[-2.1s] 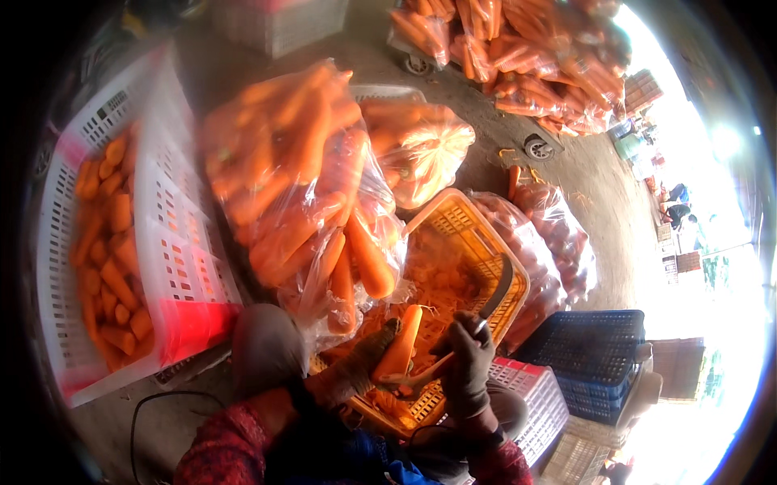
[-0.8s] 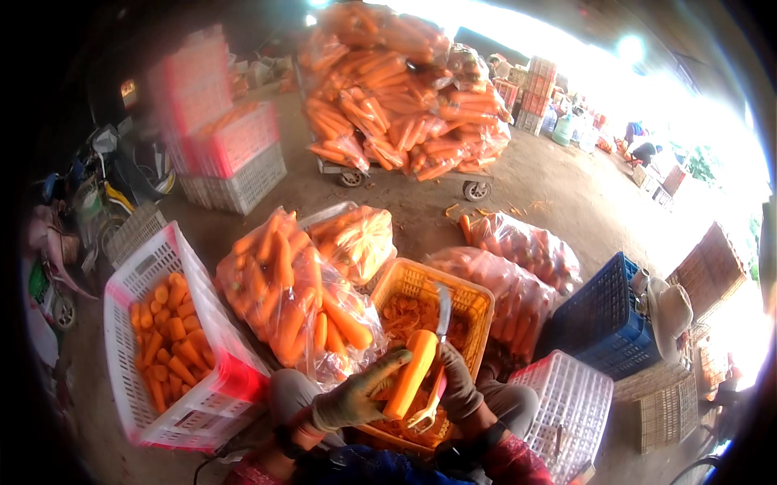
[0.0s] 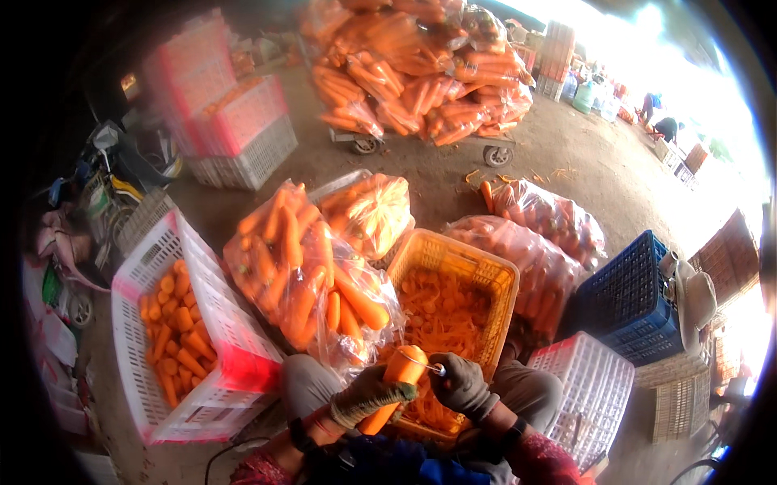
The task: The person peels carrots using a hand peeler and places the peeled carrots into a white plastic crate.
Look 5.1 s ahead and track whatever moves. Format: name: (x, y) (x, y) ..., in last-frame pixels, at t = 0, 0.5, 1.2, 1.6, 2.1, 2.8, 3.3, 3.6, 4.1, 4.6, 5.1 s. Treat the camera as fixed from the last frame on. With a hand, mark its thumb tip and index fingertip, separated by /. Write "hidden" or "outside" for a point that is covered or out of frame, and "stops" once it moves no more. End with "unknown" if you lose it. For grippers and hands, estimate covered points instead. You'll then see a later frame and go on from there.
peeler with curved knife blade: (437, 370) (438, 346) (211, 361) (268, 300) (471, 339) (477, 334) (451, 333) (455, 341) (450, 331) (442, 324) (437, 329)
thick orange carrot: (392, 388) (391, 375) (165, 363) (165, 358) hidden hidden hidden hidden hidden hidden hidden
long tapered orange carrot: (361, 302) (361, 302) hidden hidden (368, 298) (382, 330) (401, 341) (392, 351) (393, 344) (395, 344) (380, 342)
left hand: (414, 396)/(413, 383) (415, 382)/(418, 365) (186, 377)/(182, 377) (171, 368)/(145, 352) (378, 315)/(377, 322) (378, 358)/(394, 354) (400, 359)/(413, 367) (403, 364)/(413, 370) (390, 353)/(406, 358) (394, 364)/(416, 364) (376, 346)/(404, 351)
right hand: (433, 374)/(434, 365) (423, 353)/(417, 335) (219, 360)/(209, 349) (269, 323)/(270, 305) (453, 334)/(453, 330) (465, 327)/(463, 321) (429, 337)/(442, 317) (440, 339)/(444, 326) (437, 323)/(442, 314) (433, 312)/(433, 307) (428, 317)/(428, 310)

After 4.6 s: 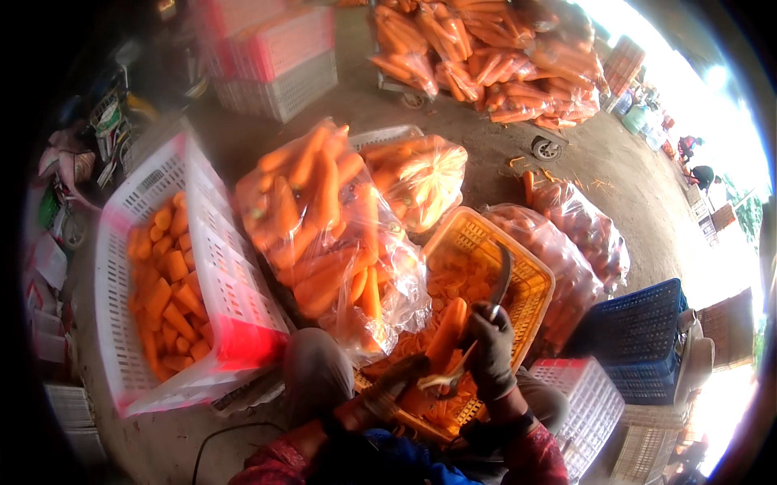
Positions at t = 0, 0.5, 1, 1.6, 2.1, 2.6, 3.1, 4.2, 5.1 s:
peeler with curved knife blade: (483, 327) (479, 334) (500, 317) (494, 320) (491, 318) (512, 286) (498, 307) (519, 280) (498, 315)
long tapered orange carrot: (439, 349) (420, 343) (417, 352) (429, 355) (426, 352) (431, 363) (436, 340) (438, 362) (428, 348)
left hand: (425, 364)/(444, 365) (407, 339)/(434, 348) (407, 343)/(433, 355) (417, 345)/(442, 356) (417, 339)/(439, 348) (417, 340)/(436, 356) (422, 335)/(442, 341) (425, 345)/(443, 354) (414, 348)/(431, 344)
right hand: (477, 313)/(477, 306) (473, 319)/(473, 310) (494, 302)/(496, 296) (490, 304)/(484, 313) (480, 305)/(478, 302) (512, 278)/(511, 278) (496, 291)/(493, 287) (517, 268)/(514, 267) (492, 298)/(487, 292)

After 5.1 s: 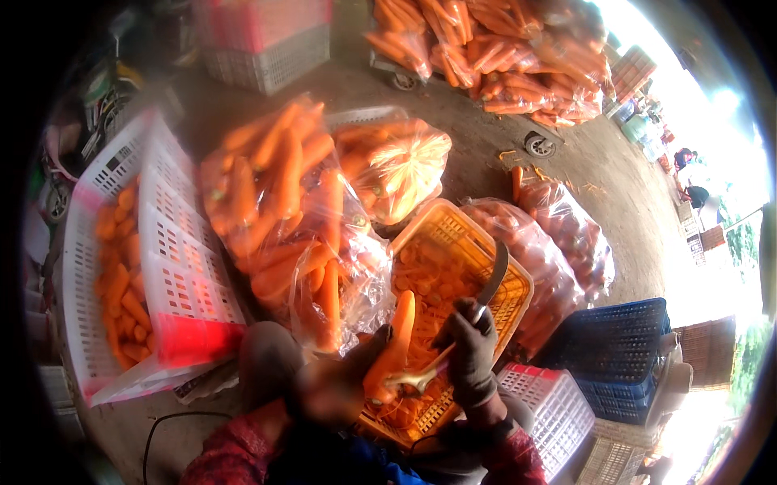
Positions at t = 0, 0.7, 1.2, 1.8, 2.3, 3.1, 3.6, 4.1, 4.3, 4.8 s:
peeler with curved knife blade: (467, 327) (485, 307) (480, 333) (446, 331) (434, 364) (458, 354) (439, 385) (416, 376) (424, 372) (427, 410)
long tapered orange carrot: (392, 349) (400, 370) (378, 386) (386, 414) (421, 389) (422, 407) (378, 392) (365, 397) (404, 430) (382, 390)
left hand: (376, 349)/(395, 345) (395, 344)/(414, 357) (374, 384)/(403, 386) (384, 410)/(417, 407) (418, 430)/(433, 383) (432, 416)/(442, 373) (408, 412)/(408, 376) (384, 423)/(388, 390) (401, 473)/(422, 425) (382, 432)/(392, 394)
right hand: (463, 308)/(459, 301) (482, 288)/(478, 282) (464, 331)/(480, 317) (448, 336)/(454, 331) (415, 376)/(411, 362) (437, 355)/(443, 328) (438, 383)/(447, 370) (414, 377)/(420, 370) (419, 384)/(425, 378) (442, 404)/(445, 397)

